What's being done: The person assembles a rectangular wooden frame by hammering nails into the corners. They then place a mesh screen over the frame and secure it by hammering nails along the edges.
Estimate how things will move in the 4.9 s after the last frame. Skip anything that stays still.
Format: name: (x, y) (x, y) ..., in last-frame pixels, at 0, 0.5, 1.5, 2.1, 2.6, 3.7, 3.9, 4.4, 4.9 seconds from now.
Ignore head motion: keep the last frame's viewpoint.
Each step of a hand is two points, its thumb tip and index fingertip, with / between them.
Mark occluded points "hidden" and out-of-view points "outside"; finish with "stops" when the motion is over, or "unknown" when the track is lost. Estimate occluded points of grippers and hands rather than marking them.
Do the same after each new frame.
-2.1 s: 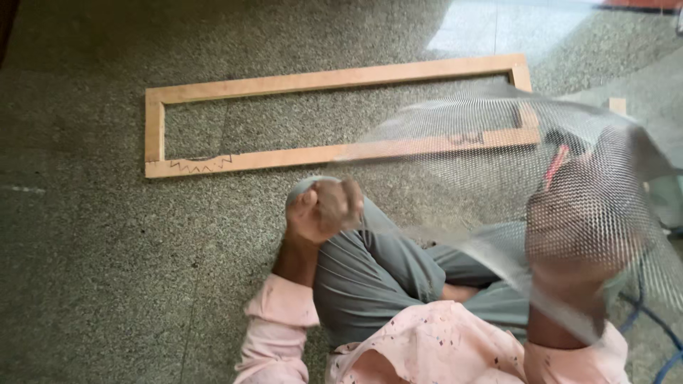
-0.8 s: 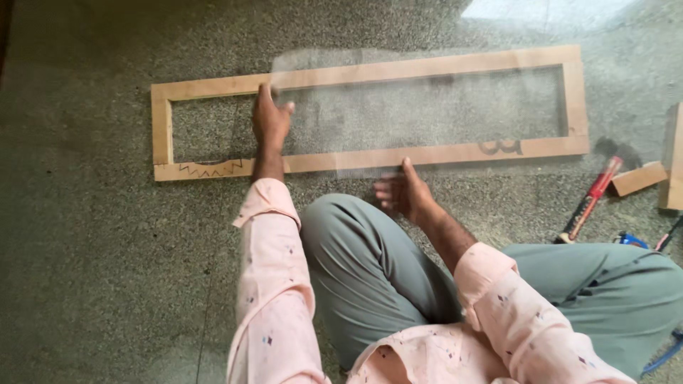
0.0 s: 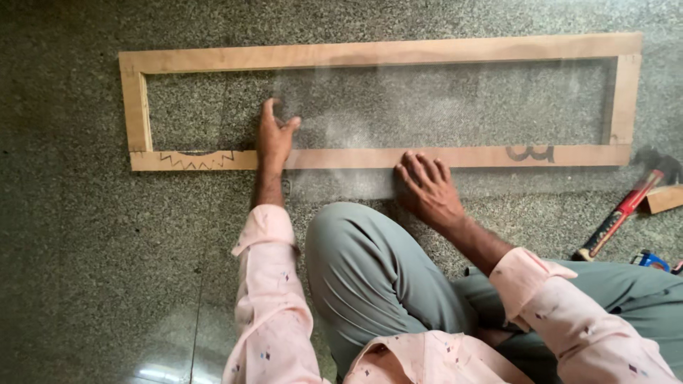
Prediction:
wire mesh screen: (480, 130) (484, 121) (589, 101) (474, 115) (506, 119) (520, 120) (519, 118) (505, 114) (510, 115)
rectangular wooden frame: (379, 105) (379, 105) (505, 81) (463, 102) (508, 106) (518, 97) stops
left hand: (298, 122)/(275, 101) (296, 125)/(273, 116) (353, 98)/(339, 98) (231, 100)/(219, 104) (290, 117)/(276, 120) (326, 101)/(312, 90) (326, 96)/(308, 84) (322, 96)/(300, 72) (327, 95)/(305, 71)
right hand: (402, 201)/(400, 164) (401, 200)/(400, 162) (481, 183)/(477, 154) (354, 190)/(342, 162) (423, 198)/(409, 174) (447, 129)/(452, 108) (443, 77)/(443, 54) (427, 63)/(442, 54) (431, 61)/(447, 53)

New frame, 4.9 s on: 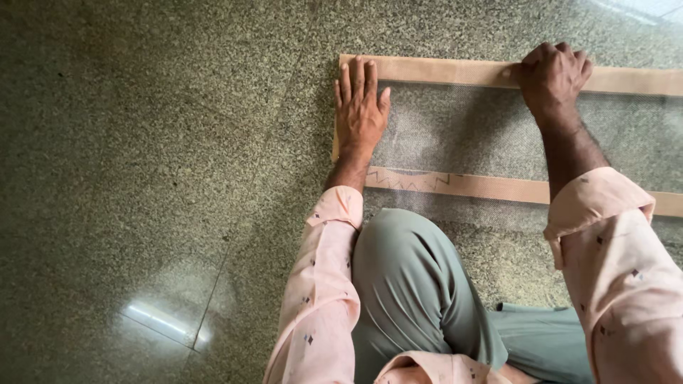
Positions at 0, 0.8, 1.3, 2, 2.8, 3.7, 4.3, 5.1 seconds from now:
wire mesh screen: (582, 147) outside stops
left hand: (387, 90)/(369, 60) (387, 81)/(369, 53) (381, 84)/(362, 58) (388, 82)/(366, 56) (389, 80)/(367, 54) (386, 76)/(363, 50) (390, 66)/(366, 39) (390, 61)/(367, 31)
right hand: (505, 70)/(525, 64) outside outside outside outside outside outside outside

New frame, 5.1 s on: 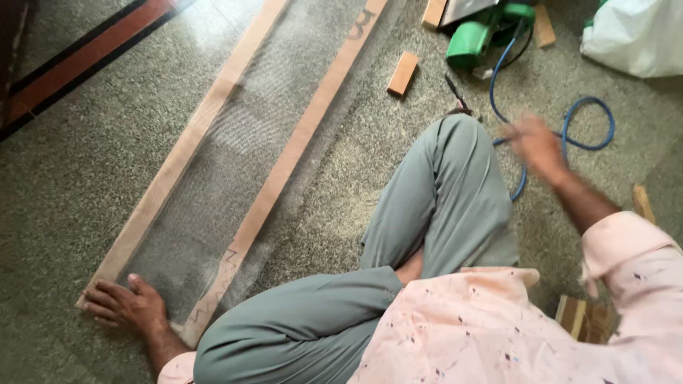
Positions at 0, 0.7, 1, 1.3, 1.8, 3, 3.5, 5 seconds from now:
left hand: (134, 273)/(96, 280) (137, 278)/(99, 282) (136, 281)/(100, 285) (133, 282)/(96, 287) (130, 281)/(92, 287) (129, 285)/(91, 292) (146, 272)/(107, 277) (148, 269)/(117, 266)
right hand: (505, 135)/(508, 130) (481, 207)/(479, 177) (510, 142)/(507, 137) (527, 106)/(535, 98) (465, 155)/(469, 125) outside (450, 126)/(449, 124) unknown

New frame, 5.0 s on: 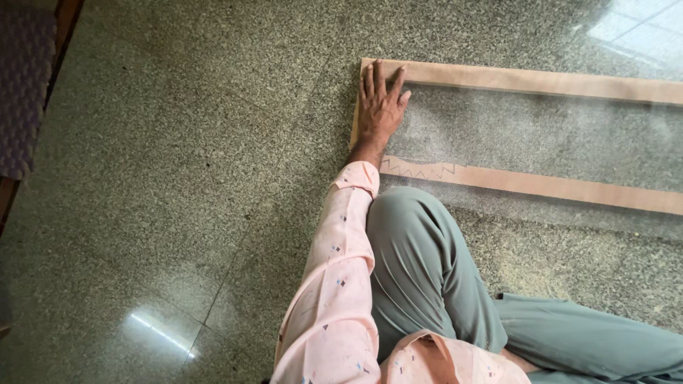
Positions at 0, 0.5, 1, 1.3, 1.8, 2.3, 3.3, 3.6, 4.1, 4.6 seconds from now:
small clear plastic bag of nails: hidden hidden hidden hidden hidden outside (674, 262) (677, 261) (675, 245) outside

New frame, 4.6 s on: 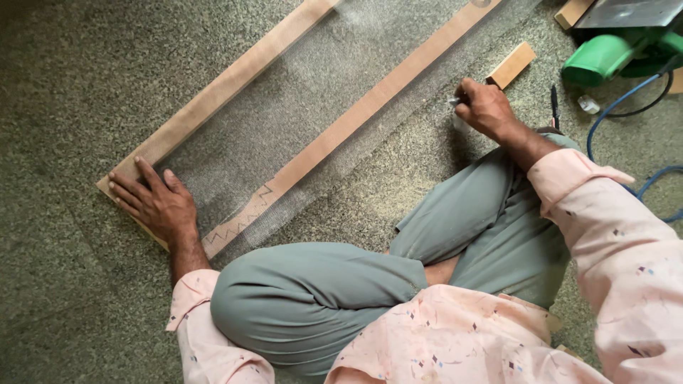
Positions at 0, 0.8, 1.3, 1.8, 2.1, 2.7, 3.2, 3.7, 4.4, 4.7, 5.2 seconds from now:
red-handled claw hammer: (547, 131) (547, 131) (547, 131) (547, 131) (547, 131) (562, 127) (605, 147) (391, 203) stops
small clear plastic bag of nails: (456, 105) (449, 126) (436, 123) (436, 123) (436, 123) (436, 123) (436, 123) (436, 123) (425, 115) (413, 122) (80, 242)
left hand: (167, 171)/(138, 158) (166, 170)/(137, 157) (167, 170)/(137, 157) (165, 172)/(136, 160) (157, 169)/(128, 158) (167, 156)/(135, 146) (159, 167)/(129, 155) (164, 163)/(133, 149) (167, 156)/(135, 143) (158, 156)/(121, 147) (165, 144)/(122, 131)
right hand: (455, 107)/(460, 100) (453, 110)/(451, 109) (467, 104)/(466, 99) (515, 86)/(516, 82) (578, 146)/(602, 134) (559, 223)/(553, 212) (577, 201)/(587, 203) (442, 187)/(445, 184) (425, 121)/(433, 99) (411, 120)/(412, 114) (118, 228)/(105, 225)

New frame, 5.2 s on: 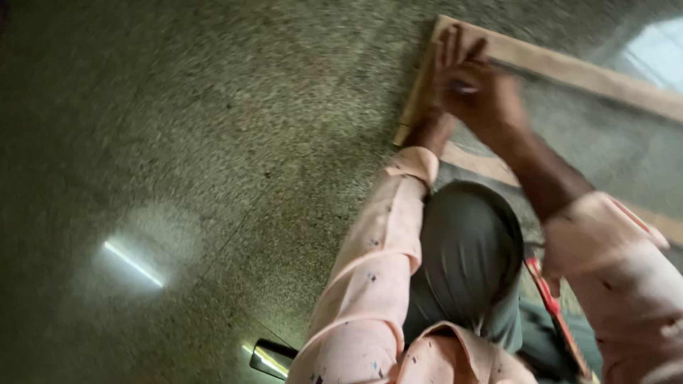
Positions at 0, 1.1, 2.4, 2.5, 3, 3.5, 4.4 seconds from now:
small clear plastic bag of nails: (462, 86) (375, 98) stops
left hand: (480, 74)/(486, 36) (486, 58)/(491, 27) (412, 49)/(412, 34) (440, 32)/(443, 21) (459, 22)/(456, 20) (461, 31)/(459, 28) (465, 33)/(460, 31)
right hand: (451, 98)/(450, 87) (456, 146)/(465, 95) (451, 155)/(466, 96) (453, 155)/(467, 96) (453, 152)/(469, 95) (469, 152)/(485, 109) (556, 324)/(567, 310)

